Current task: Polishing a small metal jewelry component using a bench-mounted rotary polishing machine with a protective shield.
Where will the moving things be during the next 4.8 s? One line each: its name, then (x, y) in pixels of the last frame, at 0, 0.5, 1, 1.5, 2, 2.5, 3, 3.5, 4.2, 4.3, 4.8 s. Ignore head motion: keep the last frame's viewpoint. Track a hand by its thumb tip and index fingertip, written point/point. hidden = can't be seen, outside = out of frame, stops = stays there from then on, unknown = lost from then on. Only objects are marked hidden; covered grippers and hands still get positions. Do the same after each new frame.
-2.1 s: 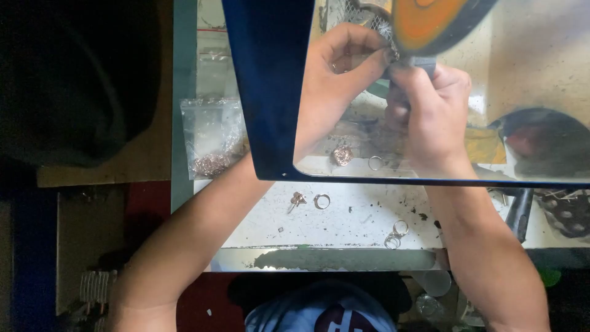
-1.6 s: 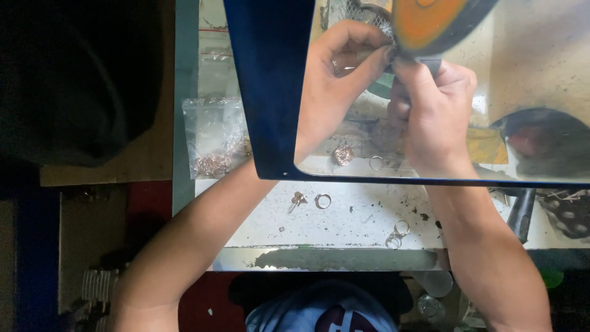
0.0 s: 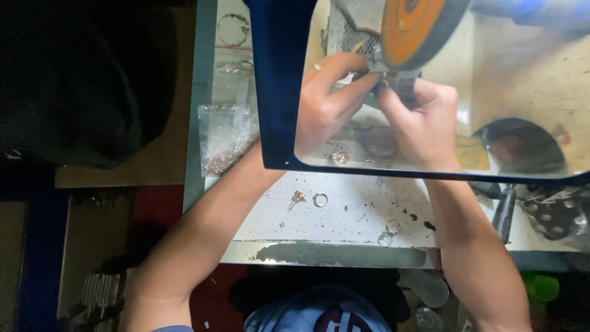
ornate metal ring: (383, 80) (387, 76) (385, 74) (391, 77) (389, 77) (397, 91) (386, 105) (370, 97) (379, 85) (380, 76) (380, 79)
left hand: (362, 83)/(374, 74) (377, 78)/(385, 78) (376, 69)/(383, 72) (374, 74)/(390, 68) (379, 77)/(383, 72) (386, 99)/(380, 50) (384, 105)/(388, 46) (364, 92)/(358, 60) (373, 91)/(368, 64) (376, 87)/(372, 63) (386, 94)/(378, 75)
right hand: (379, 85)/(398, 114) (385, 80)/(394, 115) (384, 75)/(394, 115) (393, 79)/(411, 114) (392, 80)/(411, 112) (390, 97)/(398, 127) (379, 107)/(391, 133) (367, 103)/(427, 77) (381, 81)/(396, 64) (386, 77)/(398, 65) (383, 76)/(409, 46)

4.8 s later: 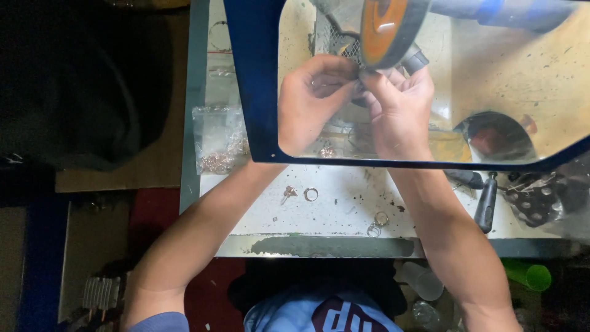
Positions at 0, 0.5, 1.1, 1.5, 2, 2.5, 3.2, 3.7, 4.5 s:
ornate metal ring: (360, 74) (365, 75) (362, 78) (363, 75) (366, 93) (366, 83) (367, 80) (366, 75) (315, 194)
left hand: (366, 88)/(358, 70) (361, 86)/(362, 69) (361, 85)/(361, 66) (359, 83)/(361, 69) (361, 91)/(364, 88) (353, 80)/(356, 80) (361, 81)/(360, 79) (370, 72)/(369, 83) (332, 74)/(330, 93)
right hand: (364, 71)/(387, 42) (366, 73)/(382, 51) (363, 71)/(384, 46) (364, 72)/(377, 51) (360, 98)/(388, 44) (364, 90)/(379, 56) (362, 81)/(391, 47) (370, 73)/(375, 58) (330, 193)/(333, 187)

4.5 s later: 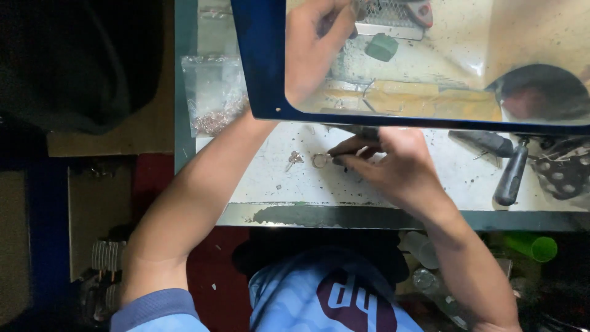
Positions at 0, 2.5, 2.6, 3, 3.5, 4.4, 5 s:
ornate metal ring: (325, 159) (384, 196) (384, 196) (397, 193) (415, 179) stops
silver ring with setting: (390, 197) (390, 197) (390, 197) (390, 197) (390, 197) (403, 197) (382, 177)
right hand: (342, 158)/(346, 151) (392, 193)/(394, 188) (392, 195)/(392, 194) (402, 195)/(409, 183) (433, 190)/(439, 179) (406, 193)/(423, 186) (414, 175)/(420, 166)

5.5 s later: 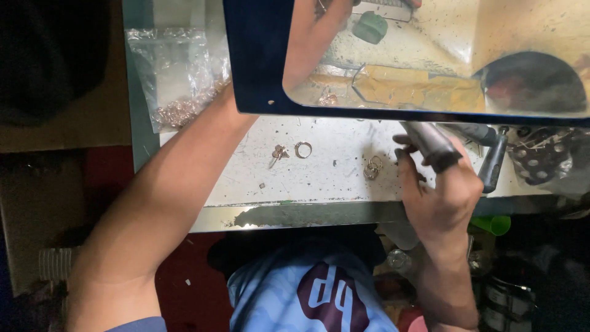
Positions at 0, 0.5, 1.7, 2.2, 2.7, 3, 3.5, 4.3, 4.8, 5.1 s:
metal ring with thin stem: hidden hidden outside outside outside outside outside outside outside (396, 0)
green polishing compound block: (370, 28) (370, 28) (368, 25) outside outside (380, 32) (382, 30) (388, 27) stops
right hand: (404, 145)/(412, 136) (368, 93)/(367, 38) (367, 29)/(377, 14) outside outside (374, 35)/(406, 0) outside outside (394, 5)/outside (392, 12)/outside

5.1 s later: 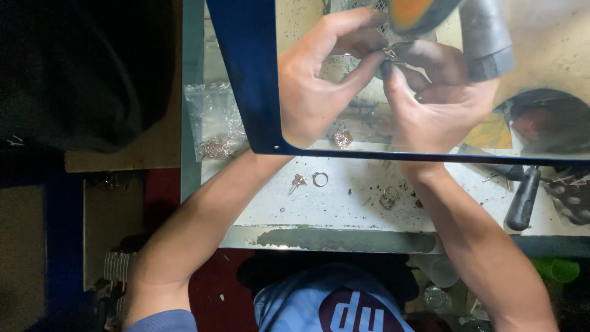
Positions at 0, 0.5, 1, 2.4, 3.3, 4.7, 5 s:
metal ring with thin stem: (389, 53) (388, 31) (388, 28) (391, 33) (386, 35) (391, 34) (391, 41)
left hand: (383, 54)/(379, 17) (387, 41)/outside (386, 40)/(370, 6) (393, 44)/(372, 8) (382, 42)/(356, 36) (388, 40)/(377, 13) (386, 52)/(393, 36)
right hand: (391, 59)/(461, 30) (394, 39)/(461, 8) (392, 37)/(454, 6) (403, 43)/(466, 13) (390, 35)/(413, 9) (391, 44)/(415, 23) (390, 53)/(448, 6)

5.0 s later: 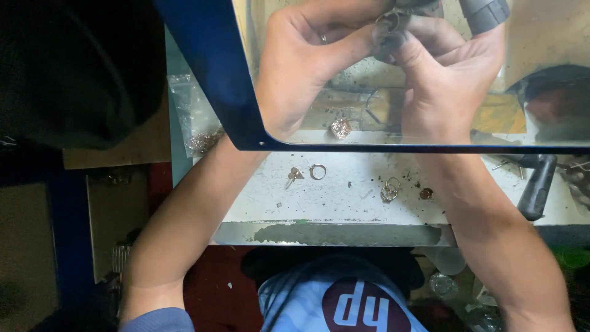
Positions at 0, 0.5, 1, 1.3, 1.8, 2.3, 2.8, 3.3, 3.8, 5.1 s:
metal ring with thin stem: (391, 19) (397, 24) (390, 9) (390, 9) (381, 32) (375, 36) (385, 6) (379, 24) (390, 26) (386, 36)
left hand: (385, 33)/(393, 14) (386, 20)/(389, 1) (375, 15)/outside (372, 12)/outside (379, 52)/(382, 34) (367, 27)/(374, 12) (375, 14)/outside (370, 34)/outside (384, 33)/outside (383, 38)/outside
right hand: (390, 33)/outside (409, 28)/outside (394, 23)/outside (392, 19)/outside (379, 44)/outside (381, 36)/outside (390, 13)/outside (388, 30)/outside (386, 36)/outside (395, 22)/outside

